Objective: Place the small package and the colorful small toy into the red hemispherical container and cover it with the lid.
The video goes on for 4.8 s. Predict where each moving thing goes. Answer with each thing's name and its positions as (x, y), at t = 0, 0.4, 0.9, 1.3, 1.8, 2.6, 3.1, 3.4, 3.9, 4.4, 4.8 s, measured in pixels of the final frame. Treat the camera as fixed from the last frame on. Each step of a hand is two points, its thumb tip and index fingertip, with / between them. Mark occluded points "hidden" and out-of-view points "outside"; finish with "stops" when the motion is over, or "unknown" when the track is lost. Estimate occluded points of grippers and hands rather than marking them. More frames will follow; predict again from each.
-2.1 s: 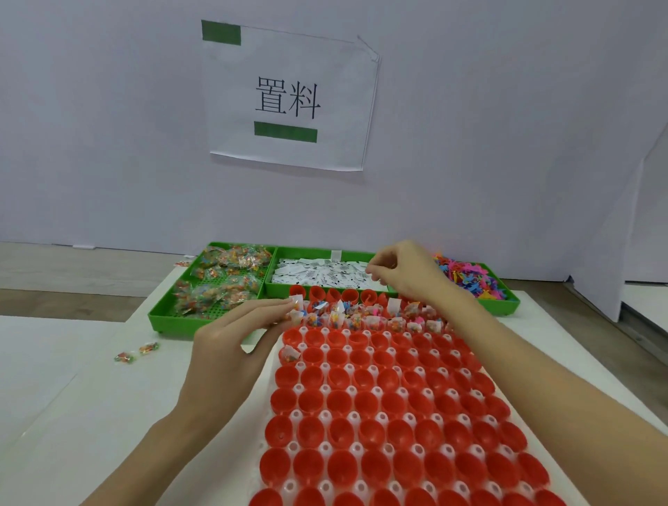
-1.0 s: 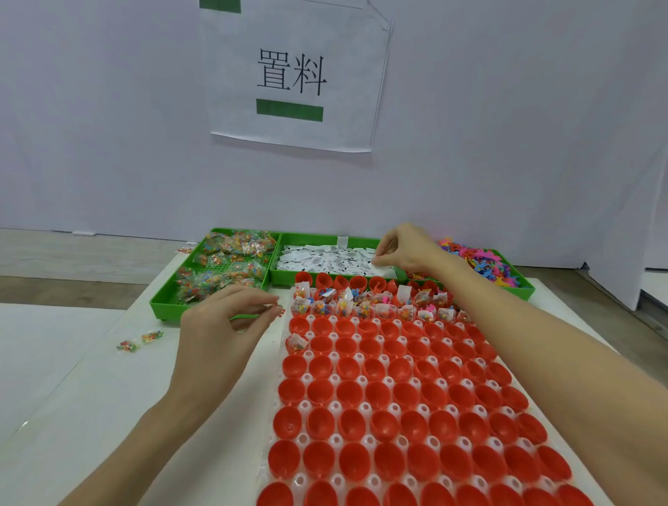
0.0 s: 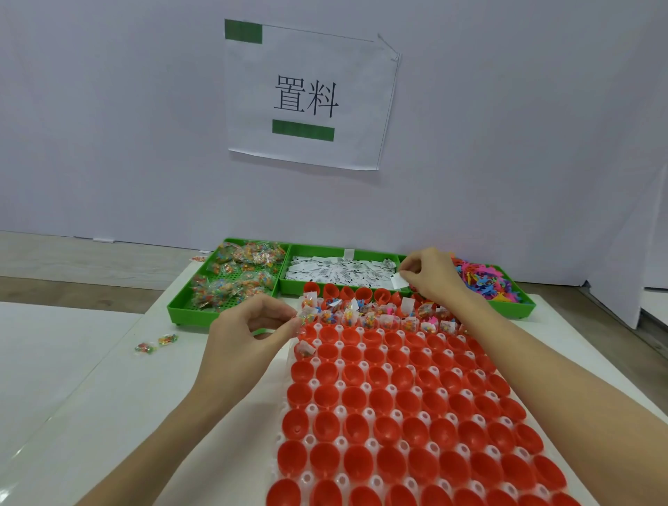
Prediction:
small clear candy packet: (303, 317) (300, 319) (305, 323) (304, 322) (338, 335) (357, 355) (339, 337) (333, 329) (326, 321) (338, 347) (338, 357)
small white paper slip: (400, 281) (394, 278) (399, 280) (400, 276) (360, 327) (356, 350) (335, 329) (329, 323) (322, 317) (336, 341) (337, 352)
left hand: (301, 322)/(295, 320) (300, 322)/(294, 320) (304, 328)/(298, 325) (303, 326)/(299, 322) (337, 342)/(329, 333) (355, 364)/(345, 353) (339, 345)/(326, 338) (333, 341)/(321, 334) (326, 336)/(318, 325) (336, 355)/(331, 344) (338, 363)/(334, 350)
right hand: (405, 271)/(402, 269) (391, 274)/(401, 281) (399, 277)/(402, 277) (400, 271)/(405, 281) (359, 328)/(358, 328) (378, 347)/(368, 341) (453, 284)/(448, 287) (446, 294)/(446, 292) (429, 267)/(430, 264) (351, 341)/(351, 338) (340, 364)/(344, 359)

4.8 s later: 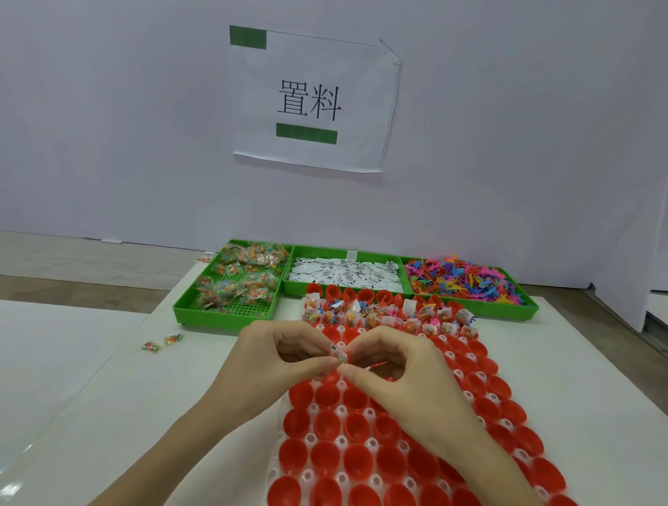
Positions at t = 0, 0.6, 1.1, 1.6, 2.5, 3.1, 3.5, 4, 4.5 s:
small clear candy packet: (339, 357) (347, 335) (330, 350) stops
small clear candy packet: hidden hidden hidden hidden hidden (279, 299) (304, 314) stops
small white paper slip: (338, 352) (348, 331) hidden hidden (329, 347) stops
left hand: (339, 363)/(336, 350) (292, 321)/(293, 315) (327, 355)/(332, 352) (323, 358)/(331, 358) (262, 305)/(260, 315) (277, 312)/(273, 306) (307, 322)/(305, 300) stops
right hand: (342, 364)/(346, 359) (348, 335)/(353, 330) (329, 347)/(331, 347) (332, 343)/(330, 343) (416, 319)/(403, 314) (427, 321)/(409, 324) (382, 274)/(375, 277) (373, 283)/(377, 284) (373, 284)/(385, 287)

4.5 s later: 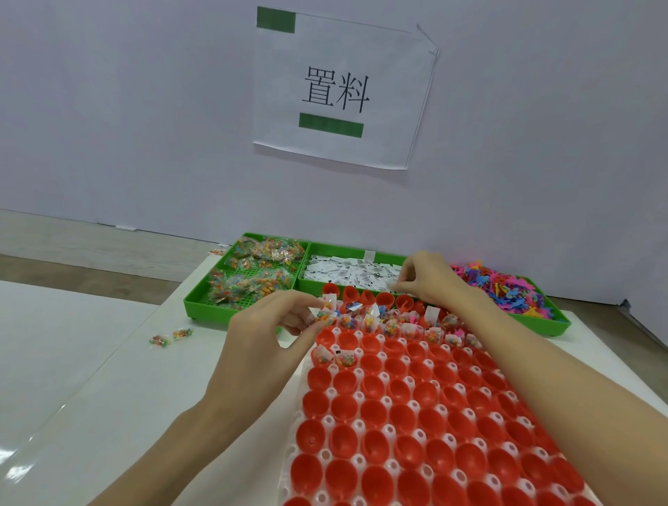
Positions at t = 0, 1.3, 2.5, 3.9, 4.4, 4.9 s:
small clear candy packet: (326, 316) (346, 327) (369, 362) (343, 340) (375, 379) (371, 371)
small white paper slip: (394, 286) (399, 312) (361, 357) (338, 337) (369, 371) (371, 367)
small red plastic toy: hidden hidden hidden (396, 327) (374, 362) hidden
left hand: (327, 325)/(328, 303) (349, 338)/(348, 304) (373, 371)/(361, 365) (348, 351)/(339, 341) (376, 384)/(366, 368) (376, 380)/(366, 364)
right hand: (391, 287)/(405, 292) (399, 298)/(396, 296) (472, 289)/(465, 293) (398, 338)/(396, 319) (379, 370)/(376, 357) (372, 377)/(374, 357)

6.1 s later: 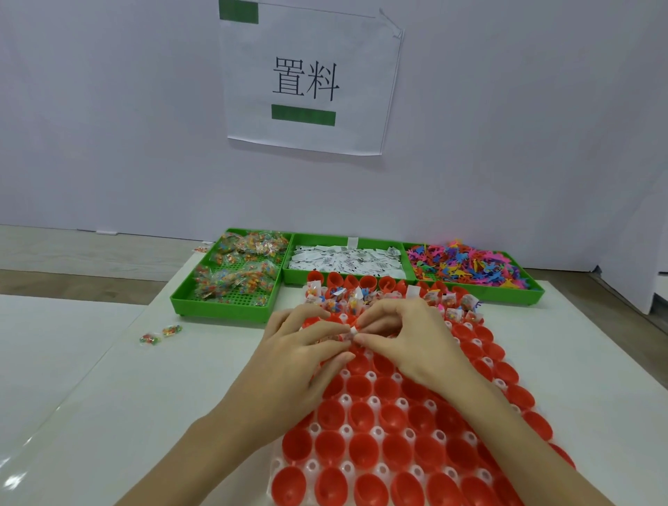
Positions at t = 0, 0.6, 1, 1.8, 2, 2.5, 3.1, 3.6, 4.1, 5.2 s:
small clear candy packet: hidden hidden hidden hidden hidden hidden (276, 287) (308, 304) (299, 302) (354, 359)
small white paper slip: hidden hidden hidden hidden hidden hidden hidden hidden (383, 264) (354, 353)
left hand: (349, 352)/(352, 347) (352, 354)/(357, 353) (352, 352)/(361, 348) (298, 301)/(318, 308) (257, 299)/(255, 295) (237, 304)/(239, 310) (272, 295)/(274, 279) (307, 315)/(308, 305) (300, 311)/(300, 303) (355, 359)/(347, 329)
right hand: (354, 337)/(358, 326) (357, 339)/(352, 340) (359, 334)/(358, 330) (387, 305)/(372, 309) (393, 316)/(379, 320) (404, 326)/(392, 328) (405, 303)/(391, 305) (381, 266)/(379, 262) (385, 263)/(390, 267) (367, 345)/(351, 342)

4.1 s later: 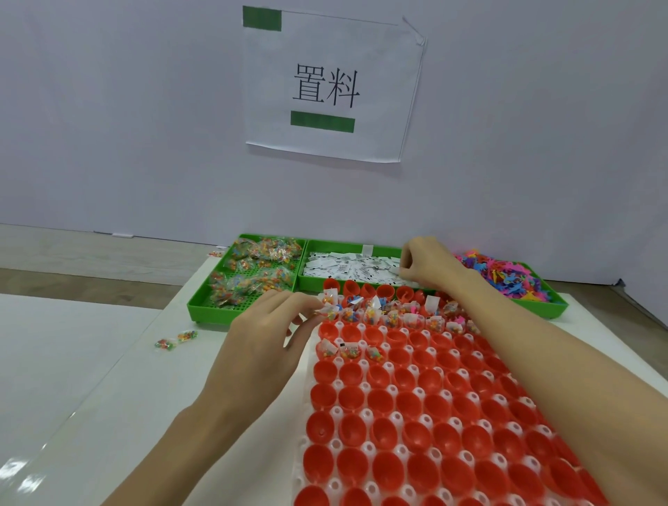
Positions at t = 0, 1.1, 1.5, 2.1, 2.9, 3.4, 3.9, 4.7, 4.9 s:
small clear candy packet: (319, 312) (382, 374) (386, 371) (380, 353) (378, 352) (378, 361) (393, 390) (404, 386) (404, 383)
small white paper slip: (400, 273) (379, 367) (381, 366) (366, 348) (364, 346) (372, 354) (390, 386) (400, 380) (402, 376)
small orange-red plastic toy: hidden hidden hidden hidden hidden (435, 315) (393, 371) (401, 370) (401, 367)
left hand: (321, 321)/(321, 312) (381, 373)/(371, 341) (387, 370)/(371, 363) (369, 362)/(362, 355) (367, 360)/(361, 349) (372, 362)/(373, 354) (386, 392)/(377, 377) (396, 393)/(398, 372) (388, 385)/(395, 370)
right hand: (402, 273)/(407, 276) (391, 359)/(376, 356) (390, 353)/(382, 353) (466, 277)/(464, 280) (469, 279)/(478, 285) (443, 310)/(439, 316) (402, 378)/(400, 376) (405, 387)/(404, 379) (406, 382)/(406, 373)

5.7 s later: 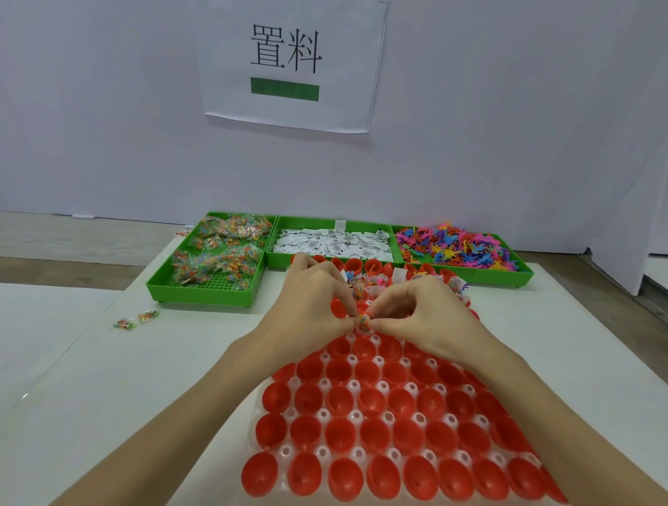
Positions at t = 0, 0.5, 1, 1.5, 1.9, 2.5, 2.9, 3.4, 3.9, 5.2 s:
small clear candy packet: hidden hidden hidden hidden hidden hidden (235, 267) (233, 267) (312, 288) (287, 297)
left hand: (367, 319)/(361, 317) (367, 315)/(361, 313) (368, 317)/(358, 309) (370, 313)/(362, 308) (367, 314)/(360, 305) (300, 254)/(313, 253) (244, 274)/(249, 257) (239, 274)/(237, 270) (318, 292)/(317, 255) (280, 288)/(292, 275)
right hand: (370, 324)/(367, 319) (366, 321)/(363, 324) (360, 327)/(362, 324) (373, 314)/(360, 311) (372, 325)/(362, 326) (407, 295)/(400, 305) (422, 294)/(410, 303) (421, 298)/(409, 308) (417, 301)/(407, 311) (376, 239)/(380, 243)

